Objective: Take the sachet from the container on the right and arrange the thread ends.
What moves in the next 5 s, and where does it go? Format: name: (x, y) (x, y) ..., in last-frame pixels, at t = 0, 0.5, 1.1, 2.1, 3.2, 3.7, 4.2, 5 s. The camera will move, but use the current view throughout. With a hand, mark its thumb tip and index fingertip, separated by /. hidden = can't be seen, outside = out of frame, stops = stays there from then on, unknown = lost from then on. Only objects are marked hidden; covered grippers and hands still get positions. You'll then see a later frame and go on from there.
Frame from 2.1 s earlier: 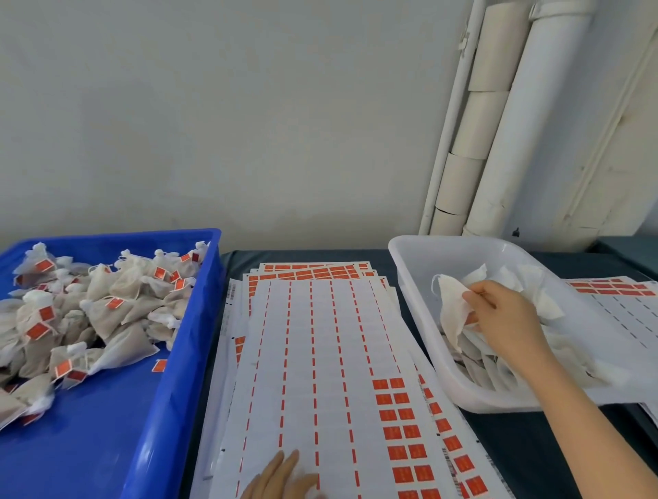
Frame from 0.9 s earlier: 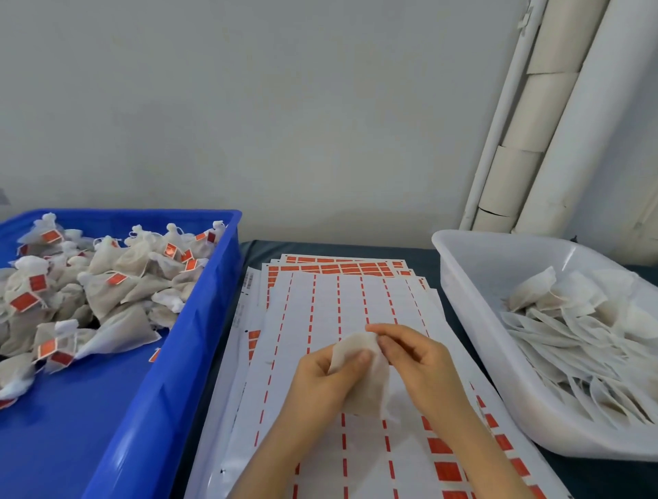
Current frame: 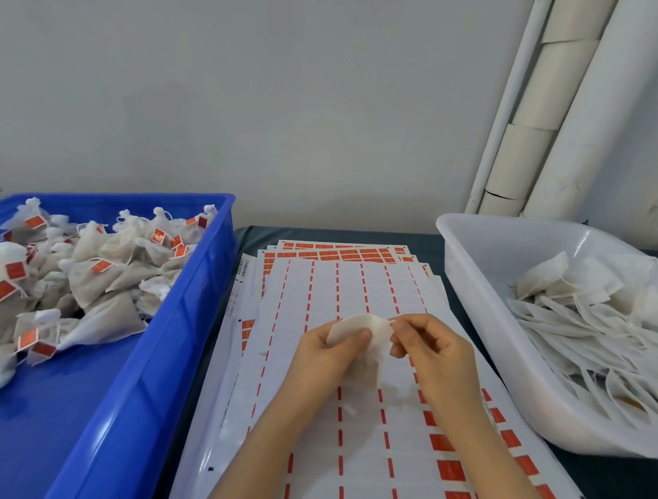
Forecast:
white drawstring sachet: (365, 345) (357, 349) (355, 342) (364, 353) (359, 342) (338, 330) (347, 341) (354, 338)
left hand: (369, 328)/(372, 335) (376, 320)/(369, 323) (377, 332)/(374, 329) (388, 347)/(386, 341) (355, 309)/(368, 344) (350, 321)/(342, 312) (342, 323)/(337, 300) (343, 313)/(350, 317)
right hand: (397, 326)/(390, 323) (389, 327)/(386, 321) (438, 308)/(423, 311) (431, 305)/(420, 321) (353, 354)/(354, 358) (352, 359)/(352, 362) (357, 347)/(362, 345) (360, 352)/(363, 344)

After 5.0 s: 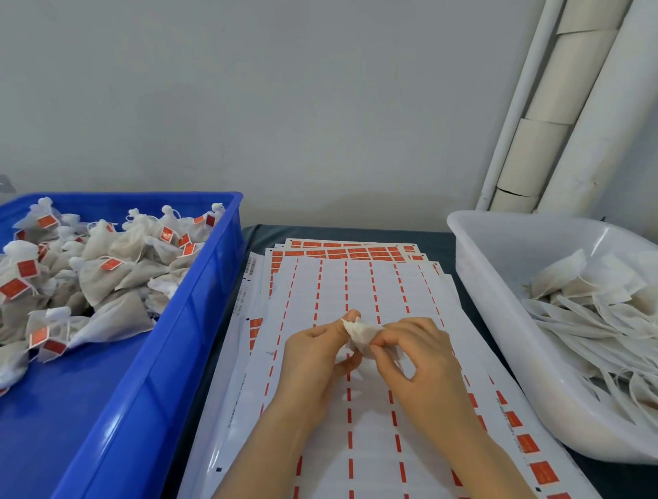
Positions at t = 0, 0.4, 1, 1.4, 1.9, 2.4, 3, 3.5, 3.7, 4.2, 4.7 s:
white drawstring sachet: (364, 337) (363, 338) (359, 340) (369, 361) (381, 380) (375, 377) (371, 376) (371, 384) (368, 385) (391, 377) (386, 383)
left hand: (352, 312)/(360, 316) (361, 312)/(369, 319) (352, 312)/(371, 312) (364, 317)/(387, 330) (390, 341)/(399, 354) (371, 335)/(397, 344) (373, 338)/(383, 342) (376, 326)/(392, 337) (377, 327)/(393, 342) (415, 355)/(403, 315) (390, 354)/(411, 336)
right hand: (370, 352)/(373, 344) (369, 353)/(375, 345) (373, 335)/(372, 332) (377, 343)/(374, 346) (392, 327)/(384, 330) (379, 337)/(369, 332) (377, 335)/(377, 337) (381, 335)/(376, 319) (384, 337)/(377, 321) (406, 327)/(396, 333) (422, 327)/(427, 324)

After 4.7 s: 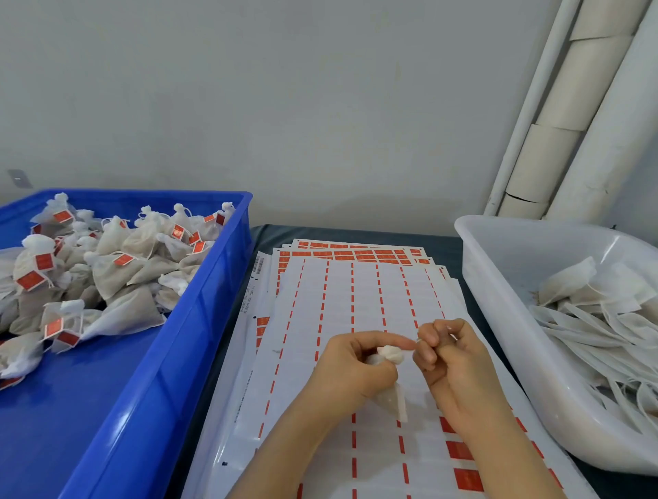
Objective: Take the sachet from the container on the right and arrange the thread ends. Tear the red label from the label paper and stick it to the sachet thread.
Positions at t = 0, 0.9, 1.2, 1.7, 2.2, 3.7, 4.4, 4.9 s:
white drawstring sachet: (391, 384) (382, 392) (388, 402) (415, 432) (406, 421) (355, 359) (359, 368) (362, 368)
left hand: (395, 355)/(417, 338) (388, 360)/(405, 362) (400, 373)/(412, 337) (417, 347)/(433, 367) (410, 334)/(416, 347) (368, 295)/(378, 292) (375, 305)/(388, 306) (377, 307)/(390, 308)
right hand: (427, 330)/(433, 327) (438, 321)/(438, 325) (445, 320)/(448, 322) (433, 321)/(422, 315) (422, 318)/(418, 311) (390, 364)/(401, 344) (385, 360)/(392, 351) (379, 368)/(382, 345)

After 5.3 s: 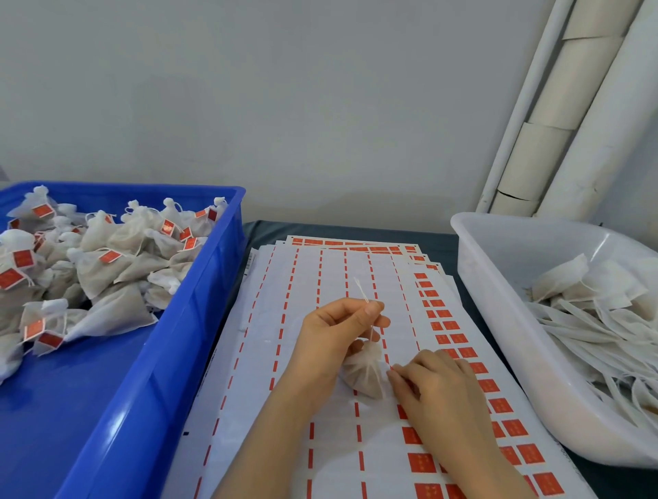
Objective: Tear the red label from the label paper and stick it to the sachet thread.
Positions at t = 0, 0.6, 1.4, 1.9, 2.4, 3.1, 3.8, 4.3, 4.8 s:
white drawstring sachet: (364, 370) (370, 376) (368, 395) (362, 396) (364, 397) (364, 397) (366, 396) (365, 396) (360, 393)
red label: (410, 369) (428, 371) (441, 270) (392, 309) (381, 312) (385, 310) (383, 307) (378, 305) (379, 302)
left hand: (378, 306)/(391, 312) (379, 310)/(394, 315) (382, 308)/(392, 302) (382, 307)/(393, 300) (383, 303)/(394, 304) (382, 307)/(398, 304) (390, 311)/(400, 305) (380, 303)/(373, 285) (375, 303)/(378, 298)
right hand: (380, 386)/(390, 382) (423, 345)/(425, 345) (438, 282)/(449, 267) (399, 309)/(399, 284) (387, 312)/(393, 293) (391, 311)/(393, 302) (396, 309)/(398, 300) (392, 307)/(392, 301) (384, 314)/(384, 304)

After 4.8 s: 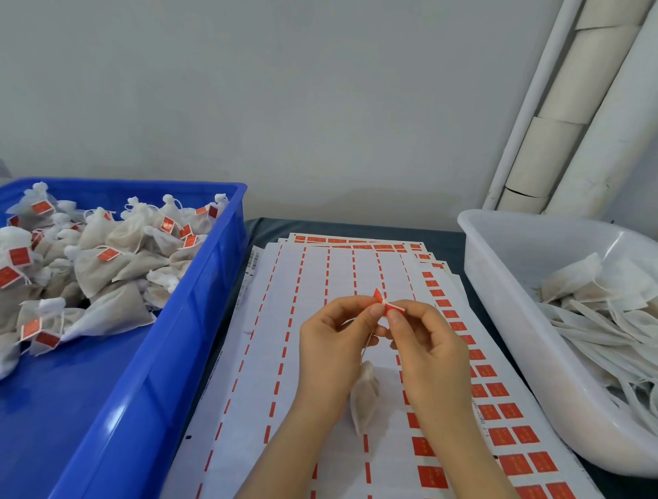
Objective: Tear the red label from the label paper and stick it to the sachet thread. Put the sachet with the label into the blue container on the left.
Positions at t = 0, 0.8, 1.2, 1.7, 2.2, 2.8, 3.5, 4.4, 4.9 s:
white drawstring sachet: (364, 397) (364, 396) (365, 397) (363, 398) (363, 397) (361, 406) (375, 395) (362, 325) (103, 291)
red label: (385, 302) (393, 306) (393, 306) (388, 311) (391, 306) (378, 318) (405, 305) hidden hidden
left hand: (380, 304)/(383, 298) (381, 301)/(390, 299) (379, 301)/(389, 298) (377, 299)/(387, 303) (378, 298)/(383, 297) (371, 306)/(377, 309) (353, 291)/(392, 308) (386, 354)/(364, 315) unknown
right hand: (389, 315)/(390, 305) (405, 310)/(404, 300) (407, 308)/(414, 300) (398, 311)/(399, 302) (393, 313)/(397, 304) (386, 316)/(383, 314) (414, 305)/(407, 300) (359, 301)/(364, 299) (97, 252)/(116, 253)

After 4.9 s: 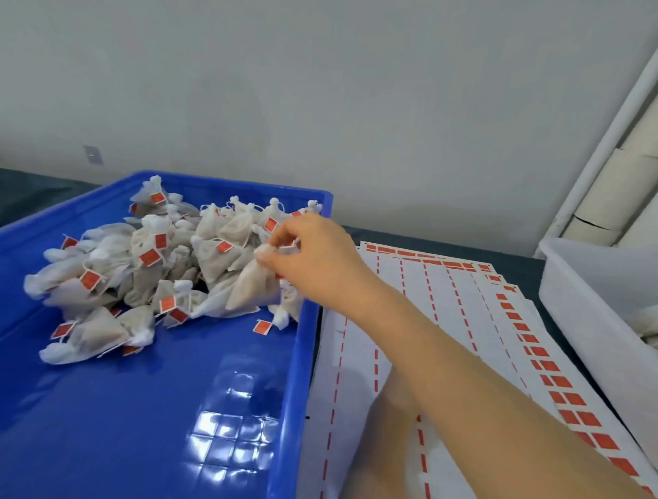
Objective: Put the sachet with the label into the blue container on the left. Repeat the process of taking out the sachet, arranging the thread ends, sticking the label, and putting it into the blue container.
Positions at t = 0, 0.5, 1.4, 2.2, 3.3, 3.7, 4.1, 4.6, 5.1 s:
white drawstring sachet: (255, 281) (273, 310) stops
white sheet of red labels: (411, 355) (411, 355) (427, 367) (443, 364) (473, 373) stops
white drawstring sachet: hidden hidden hidden hidden (508, 343) (484, 359) (494, 378) (479, 372) (465, 351)
right hand: (259, 248)/(266, 250) (418, 249)/(404, 238) (476, 412)/(496, 371) outside (527, 334)/(511, 334) (521, 328)/(503, 322) (529, 341)/(513, 315) (500, 347)/(506, 341) (506, 347)/(515, 347)

